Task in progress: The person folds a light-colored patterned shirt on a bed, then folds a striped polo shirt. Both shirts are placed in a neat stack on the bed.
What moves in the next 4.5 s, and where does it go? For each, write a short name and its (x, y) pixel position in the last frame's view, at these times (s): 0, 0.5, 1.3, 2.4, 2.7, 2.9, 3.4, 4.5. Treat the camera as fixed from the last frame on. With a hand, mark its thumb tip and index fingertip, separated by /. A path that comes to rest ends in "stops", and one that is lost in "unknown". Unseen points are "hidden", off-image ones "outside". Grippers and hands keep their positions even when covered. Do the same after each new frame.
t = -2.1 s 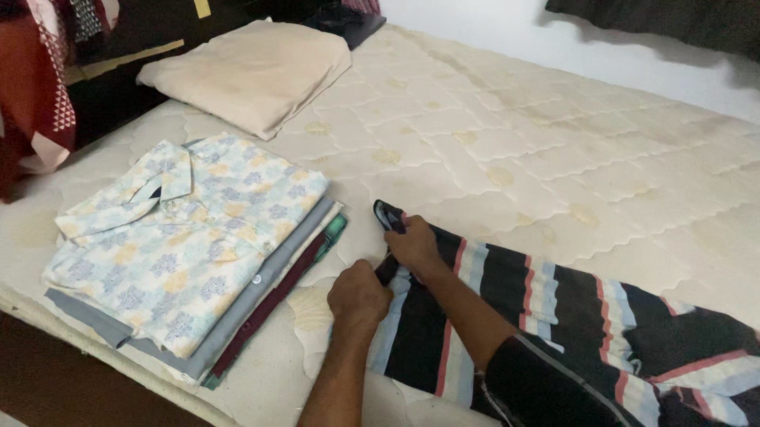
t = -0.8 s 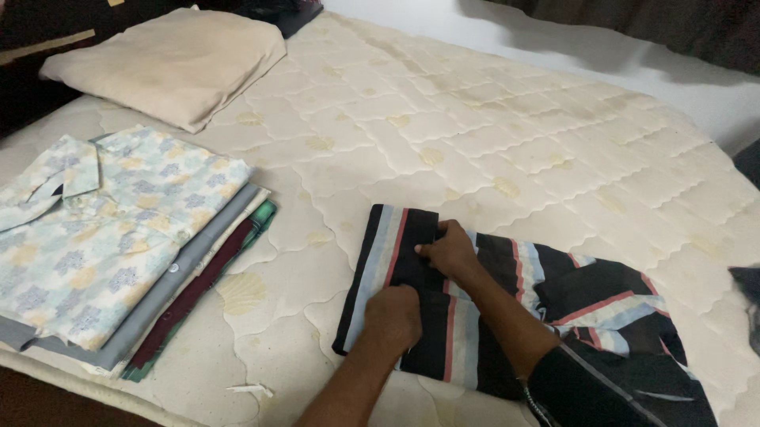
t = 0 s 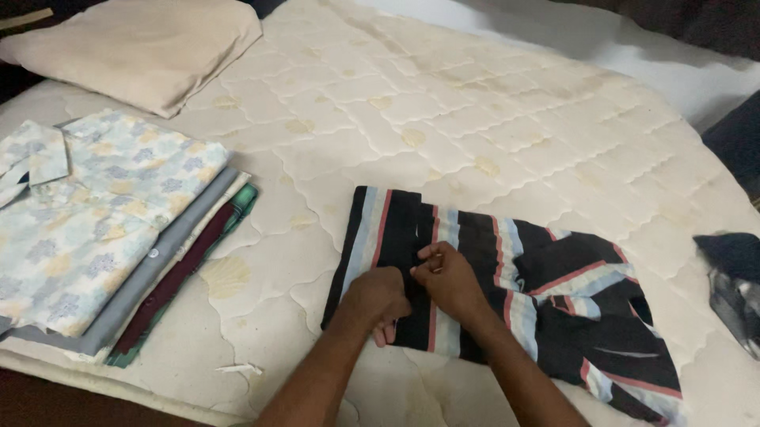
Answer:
black striped polo shirt: (499, 288) (507, 305) (503, 298) stops
left hand: (404, 315)/(392, 330) (355, 347)/(362, 324) (359, 350)/(353, 336) (354, 343)/(352, 329) (361, 344)/(353, 332) (356, 344)/(352, 332) (363, 352)/(357, 334) (371, 326)/(358, 272)
right hand: (416, 270)/(426, 256) (374, 344)/(397, 340) (373, 353)/(387, 345) (392, 341)/(387, 337) (373, 347)/(383, 340) (387, 343)/(386, 336) (405, 331)/(399, 321) (392, 315)/(405, 308)

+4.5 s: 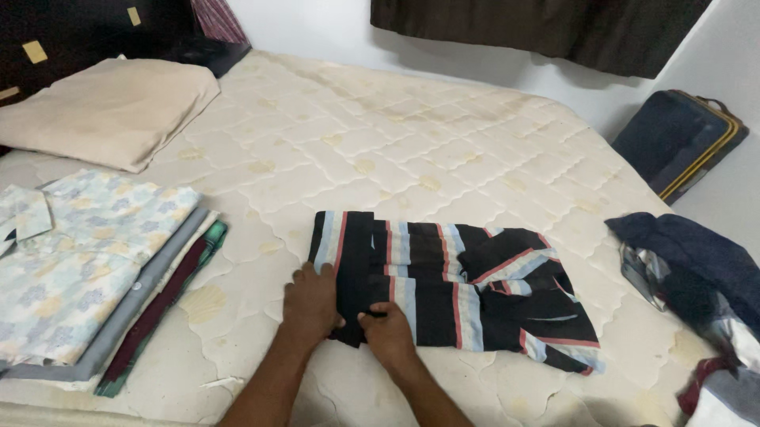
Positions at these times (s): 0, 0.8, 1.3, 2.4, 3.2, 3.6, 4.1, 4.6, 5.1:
left hand: (341, 326)/(325, 281) (364, 314)/(369, 302) (393, 315)/(397, 301) (395, 343)/(394, 272) (386, 311)/(381, 318) (389, 330)/(384, 331) (402, 318)/(372, 264) (401, 323)/(360, 257) (366, 280)/(343, 271)
right hand: (360, 315)/(372, 309) (355, 233)/(372, 236) (386, 223)/(393, 229) (408, 239)/(427, 223) (418, 327)/(403, 315) (429, 334)/(422, 330) (368, 254)/(379, 229) (376, 245)/(400, 221) (334, 236)/(374, 221)

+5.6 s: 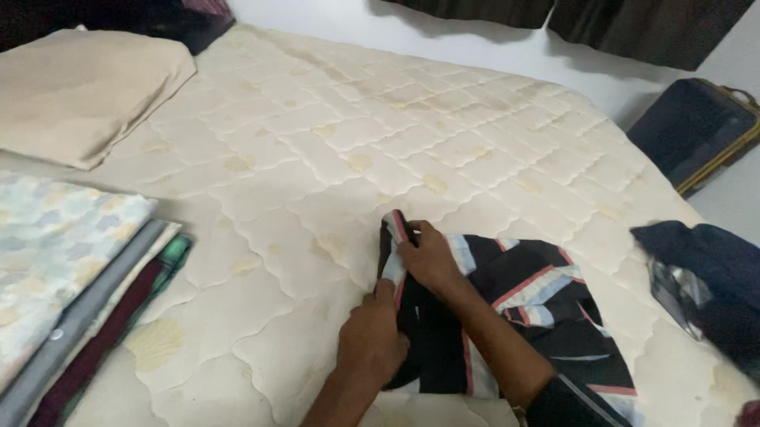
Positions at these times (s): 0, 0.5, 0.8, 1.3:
black striped polo shirt: (499, 314) (518, 320) (528, 328) (527, 320)
left hand: (396, 341)/(386, 298) (564, 378)/(558, 357) (592, 393)/(587, 367) (612, 391)/(606, 373)
right hand: (401, 242)/(409, 224) (550, 261)/(535, 257) (562, 280)/(561, 254) (574, 278)/(590, 247)

